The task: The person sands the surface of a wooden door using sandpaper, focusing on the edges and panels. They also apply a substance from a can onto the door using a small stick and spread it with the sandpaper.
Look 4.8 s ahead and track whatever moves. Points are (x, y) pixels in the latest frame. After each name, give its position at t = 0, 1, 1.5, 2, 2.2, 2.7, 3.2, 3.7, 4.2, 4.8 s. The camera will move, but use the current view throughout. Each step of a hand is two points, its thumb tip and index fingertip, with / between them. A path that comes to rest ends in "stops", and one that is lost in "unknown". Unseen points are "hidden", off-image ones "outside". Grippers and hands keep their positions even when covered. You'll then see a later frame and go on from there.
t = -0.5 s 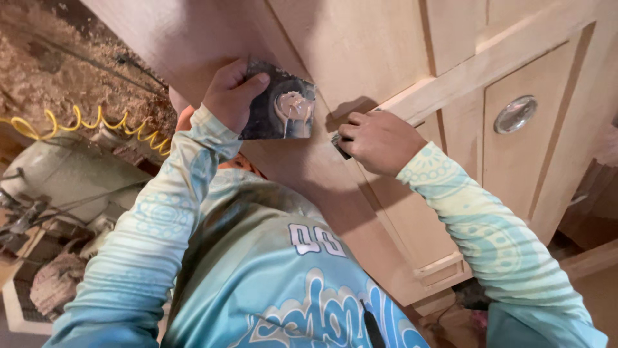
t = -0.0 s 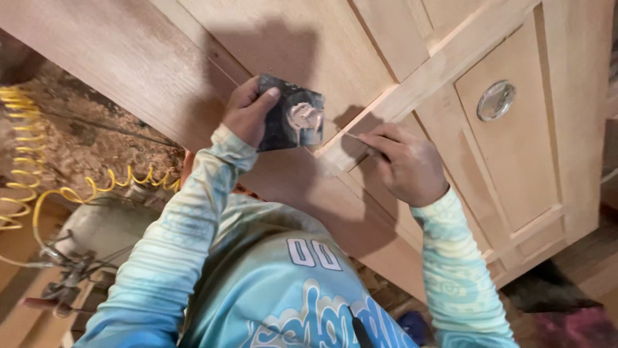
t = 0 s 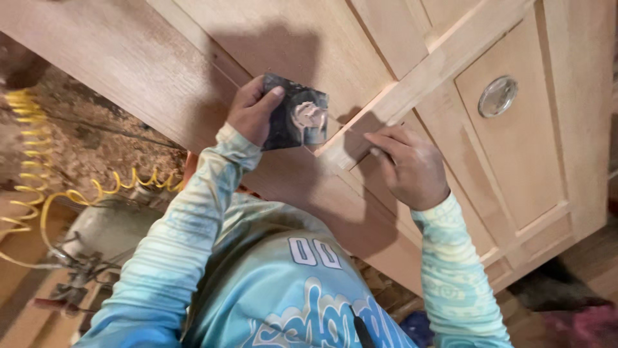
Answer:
dark metal plate with a blob of putty: (294, 114) (313, 109) (309, 111) (294, 56) (304, 44) (346, 59) outside outside outside outside
plain dark metal scraper blade: (375, 138) (382, 163) (307, 221) (312, 189) (326, 164) (397, 128) (387, 116) (352, 74) (356, 71) (359, 62)
left hand: (280, 91)/(287, 89) (323, 81)/(333, 77) (328, 79)/(338, 94) (304, 20)/(313, 30) (316, 10)/(324, 16) (366, 36)/(361, 46) outside outside outside outside
right hand: (377, 153)/(367, 138) (371, 183)/(385, 164) (330, 219)/(331, 205) (319, 195)/(318, 185) (336, 168)/(340, 155) (389, 152)/(400, 130) (384, 127)/(389, 119) (358, 86)/(351, 85) (364, 80)/(363, 84) (368, 69)/(372, 69)

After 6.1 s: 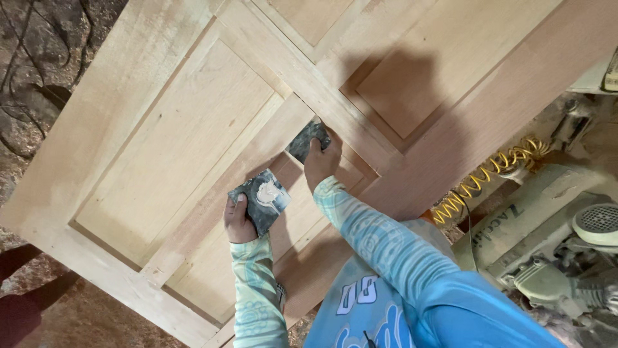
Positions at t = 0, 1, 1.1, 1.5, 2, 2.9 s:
dark metal plate with a blob of putty: (260, 199) (258, 201) (258, 201) (261, 201) (301, 204) (343, 149)
plain dark metal scraper blade: (309, 141) (311, 142) (311, 143) (309, 158) (331, 111) (316, 91)
left hand: (242, 196)/(249, 184) (240, 197)/(245, 184) (240, 198)/(246, 186) (243, 199)/(249, 186) (281, 206)/(281, 197) (326, 161)/(321, 155)
right hand: (314, 139)/(320, 125) (317, 138)/(322, 123) (317, 138)/(321, 123) (316, 157)/(315, 140) (346, 107)/(326, 108) (340, 86)/(330, 105)

